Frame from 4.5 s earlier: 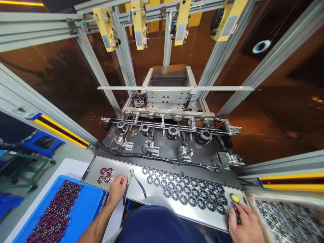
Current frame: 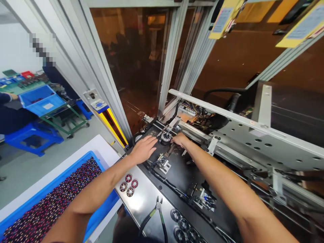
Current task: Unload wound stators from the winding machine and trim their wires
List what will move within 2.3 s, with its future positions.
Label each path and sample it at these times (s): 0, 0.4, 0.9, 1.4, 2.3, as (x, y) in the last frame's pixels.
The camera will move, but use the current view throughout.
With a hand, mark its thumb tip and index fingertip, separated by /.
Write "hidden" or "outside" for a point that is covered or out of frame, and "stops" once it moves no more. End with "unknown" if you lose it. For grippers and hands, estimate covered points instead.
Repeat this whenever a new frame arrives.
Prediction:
left hand: (154, 148)/(157, 144) (161, 146)/(167, 139) (159, 146)/(167, 139) (176, 157)/(178, 147) (190, 171)/(200, 161)

